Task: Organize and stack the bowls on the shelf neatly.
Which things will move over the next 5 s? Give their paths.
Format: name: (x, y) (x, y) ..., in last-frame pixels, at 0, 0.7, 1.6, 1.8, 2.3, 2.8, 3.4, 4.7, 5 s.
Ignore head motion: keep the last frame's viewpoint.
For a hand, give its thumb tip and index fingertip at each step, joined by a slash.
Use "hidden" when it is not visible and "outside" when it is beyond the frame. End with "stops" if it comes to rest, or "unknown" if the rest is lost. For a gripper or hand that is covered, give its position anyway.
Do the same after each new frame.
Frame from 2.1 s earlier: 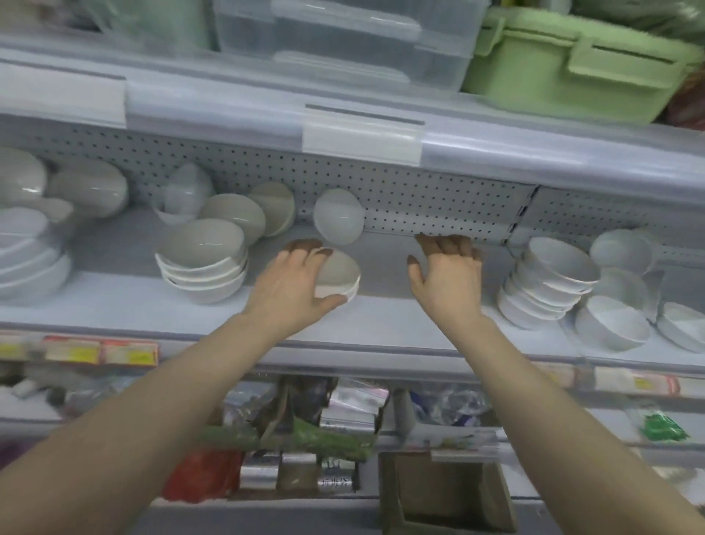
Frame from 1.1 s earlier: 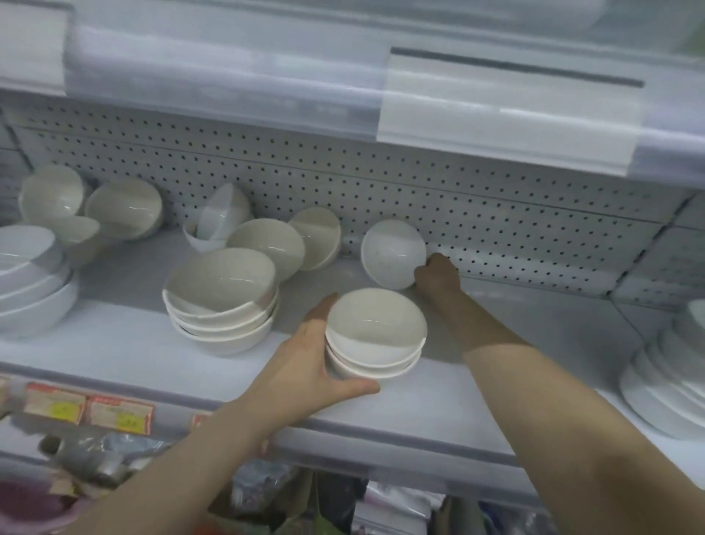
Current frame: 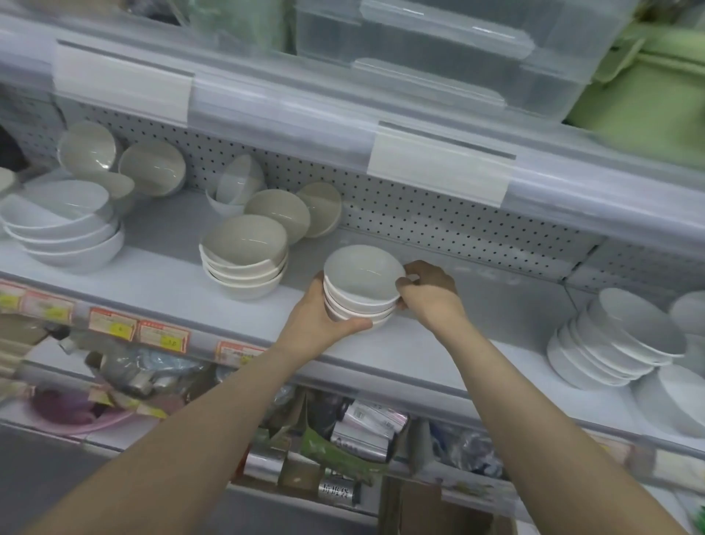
short stack of white bowls: (360, 306) (362, 307) (329, 297) stops
stack of three cream bowls: (245, 256) (245, 256) (238, 252) (240, 250) (244, 249) (200, 241) (190, 256) (182, 251) (180, 250)
cream bowl: (278, 214) (278, 214) (278, 214) (278, 214) (280, 209) (259, 175) (197, 223) (191, 221) (187, 219)
cream bowl: (319, 207) (319, 207) (319, 207) (319, 207) (319, 207) (319, 207) (319, 207) (314, 208) (292, 202)
left hand: (371, 323)/(337, 274) (362, 328)/(331, 266) (229, 287)/(217, 223) (235, 286)/(224, 220) (239, 290)/(224, 221) (196, 284)/(182, 217) (193, 272)/(178, 217) (190, 282)/(165, 210) (188, 282)/(162, 209)
right hand: (403, 280)/(398, 275) (403, 267)/(403, 266) (309, 213)/(298, 220) (309, 213)/(308, 224) (311, 222)/(311, 223) (293, 204)/(276, 206) (243, 228)/(231, 238) (314, 234)/(332, 238) (303, 226)/(319, 215)

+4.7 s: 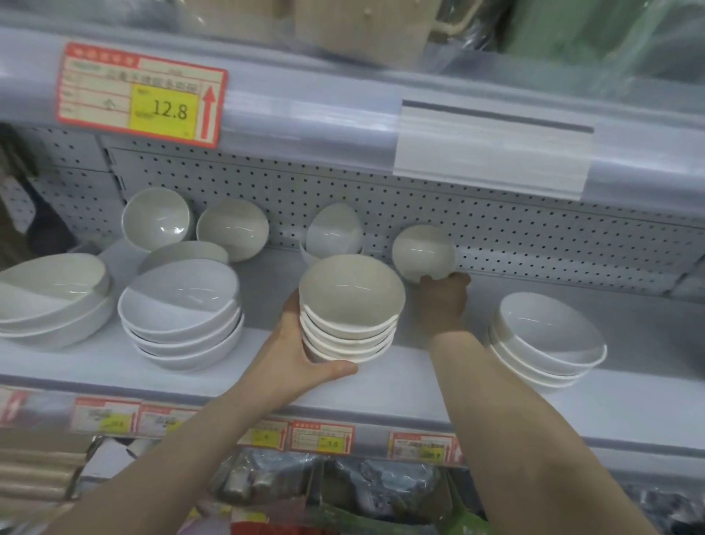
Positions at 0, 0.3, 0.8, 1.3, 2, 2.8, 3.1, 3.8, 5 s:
stack of three cream bowls: (348, 331) (348, 331) (349, 330) (349, 327) (363, 335) (413, 335) (374, 328) stops
cream bowl: (351, 293) (351, 292) (353, 292) (352, 292) (365, 311) (418, 309) (367, 302) stops
cream bowl: (424, 253) (402, 250) (399, 253) (403, 231) (369, 284) (423, 281) (374, 276) stops
white bowl: (335, 229) (335, 229) (335, 229) (335, 229) (335, 229) (335, 229) (335, 229) (335, 229) (322, 248)
white bowl: (314, 255) (314, 255) (314, 255) (314, 255) (314, 255) (314, 255) (314, 255) (314, 255) (310, 274)
left hand: (355, 367)/(315, 283) (355, 367)/(312, 283) (354, 364)/(317, 285) (362, 358)/(320, 285) (378, 365)/(339, 288) (397, 355)/(371, 287) (284, 344)/(294, 276) (159, 270)/(173, 249) (150, 278)/(167, 257)
right hand: (429, 281)/(445, 282) (420, 275)/(428, 259) (424, 272)/(429, 266) (452, 242)/(436, 238) (422, 285)/(414, 268) (477, 272)/(474, 253) (399, 276)/(405, 254) (329, 247)/(349, 239) (337, 266)/(353, 265)

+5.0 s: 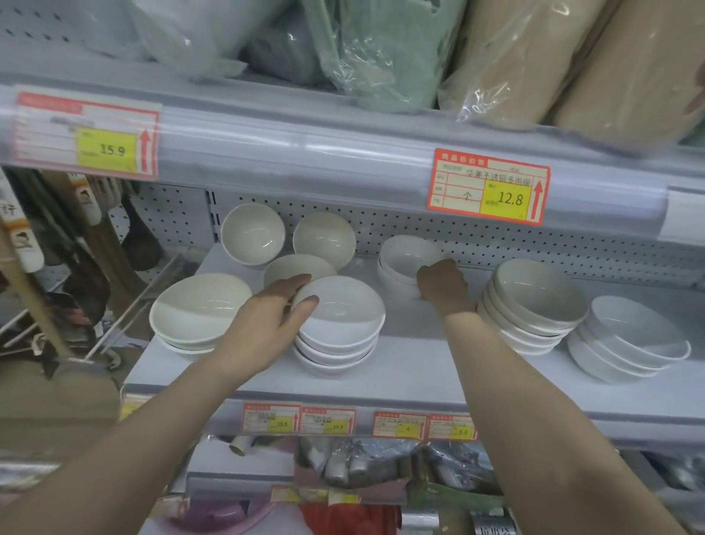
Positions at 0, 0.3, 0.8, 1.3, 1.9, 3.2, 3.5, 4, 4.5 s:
white bowl: (411, 257) (414, 287) (424, 307) (415, 248) (343, 281) (372, 285) (414, 279) (422, 270) (431, 269)
white bowl: (403, 282) (408, 318) (415, 341) (399, 284) (340, 311) (368, 311) (408, 305) (415, 296) (440, 293)
stack of three white bowls: (337, 322) (337, 323) (338, 321) (340, 319) (338, 338) (365, 337) (404, 330) (409, 325) (431, 319)
left hand: (310, 298)/(309, 276) (332, 320)/(321, 288) (341, 367)/(316, 295) (341, 365)/(314, 294) (342, 363)/(313, 298) (372, 374)/(338, 297) (415, 365)/(390, 303) (413, 348)/(377, 283) (233, 336)/(214, 280)
right hand: (431, 274)/(441, 273) (436, 304)/(445, 305) (449, 338)/(440, 350) (447, 274)/(443, 284) (381, 296)/(384, 297) (422, 267)/(428, 293) (460, 262)/(456, 281) (473, 256)/(462, 265) (339, 285)/(339, 266)

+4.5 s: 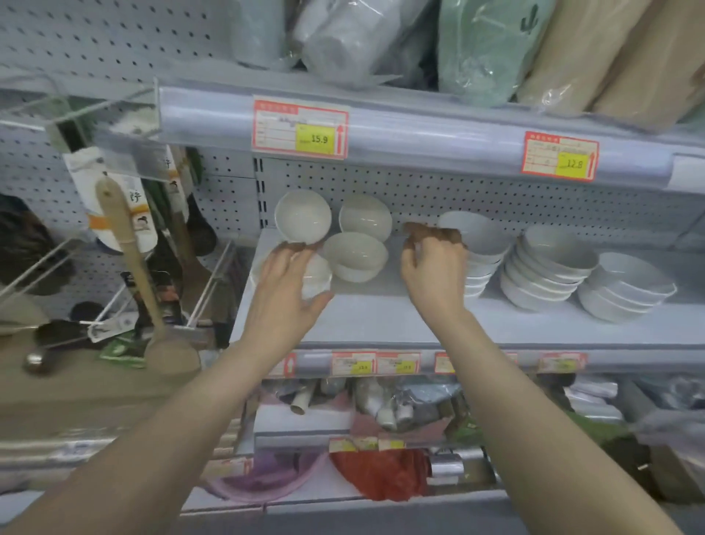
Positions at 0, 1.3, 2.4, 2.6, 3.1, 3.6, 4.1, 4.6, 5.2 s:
stack of two cream bowls: (303, 276) (284, 295) (290, 296) (292, 292) (292, 291) (291, 293) (288, 292) (287, 290) (296, 272)
cream bowl: (354, 256) (294, 260) (290, 272) (291, 269) (291, 268) (289, 268) (286, 270) (289, 275) (297, 257)
cream bowl: (303, 216) (303, 216) (303, 216) (303, 216) (298, 217) (329, 241) (305, 223) (291, 255) (297, 238)
left hand: (329, 293)/(310, 248) (304, 313)/(260, 264) (303, 324)/(259, 261) (303, 319)/(260, 256) (304, 315)/(260, 254) (302, 318)/(260, 260) (306, 308)/(262, 263) (304, 306)/(258, 261) (309, 284)/(273, 240)
right hand: (413, 247)/(407, 233) (334, 258)/(319, 241) (340, 219)/(337, 214) (334, 217)/(335, 210) (325, 215)/(330, 205) (356, 240)/(358, 247) (353, 232)/(340, 243) (327, 255)/(324, 257) (386, 243)/(393, 246)

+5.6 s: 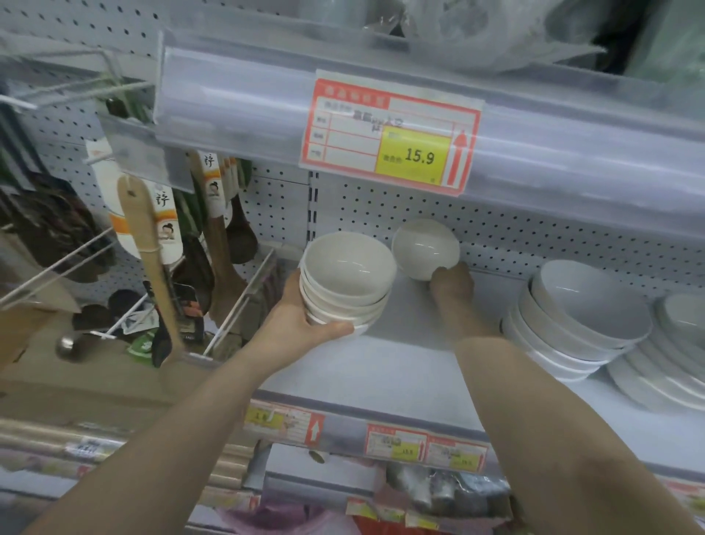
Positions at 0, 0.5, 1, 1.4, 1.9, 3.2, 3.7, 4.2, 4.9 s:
stack of two cream bowls: (344, 310) (335, 323) (331, 340) (335, 340) (331, 338) hidden hidden hidden hidden
cream bowl: (346, 290) (342, 304) (339, 323) (344, 324) (342, 320) hidden hidden hidden hidden
cream bowl: (348, 267) (346, 280) (338, 302) (343, 306) (340, 303) hidden hidden hidden hidden
cream bowl: (425, 249) (404, 249) (160, 233) (189, 259) (176, 264) hidden hidden hidden hidden
left hand: (349, 323)/(314, 264) (335, 344)/(316, 277) (333, 376)/(329, 288) (337, 368)/(326, 288) (327, 374)/(328, 286) outside outside outside outside
right hand: (443, 274)/(448, 269) (468, 292)/(450, 294) (426, 284)/(418, 263) (413, 297)/(412, 281) (442, 293)/(443, 283) unknown

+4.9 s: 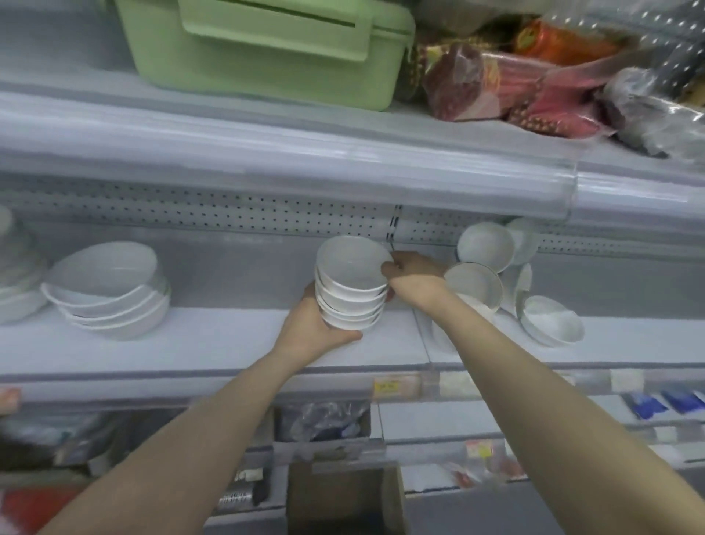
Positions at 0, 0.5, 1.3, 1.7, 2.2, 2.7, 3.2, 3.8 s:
tall stack of white bowls: (352, 282) (297, 277) (297, 284) stops
small white bowl: (468, 317) (468, 317) (468, 317) (456, 322) (408, 313) (396, 312) (441, 312) (449, 314)
left hand: (362, 332)/(336, 287) (303, 329)/(274, 275) (337, 340)/(280, 319) (429, 357)/(395, 321) (397, 353)/(364, 315) (408, 345)/(370, 301) (451, 343)/(413, 299) (454, 341)/(426, 301)
right hand: (387, 265)/(384, 280) (334, 259)/(330, 268) (478, 274)/(471, 279) (486, 309)/(477, 307) (439, 303)/(431, 310) (493, 267)/(487, 257) (565, 295)/(559, 283) (505, 241)/(505, 239)

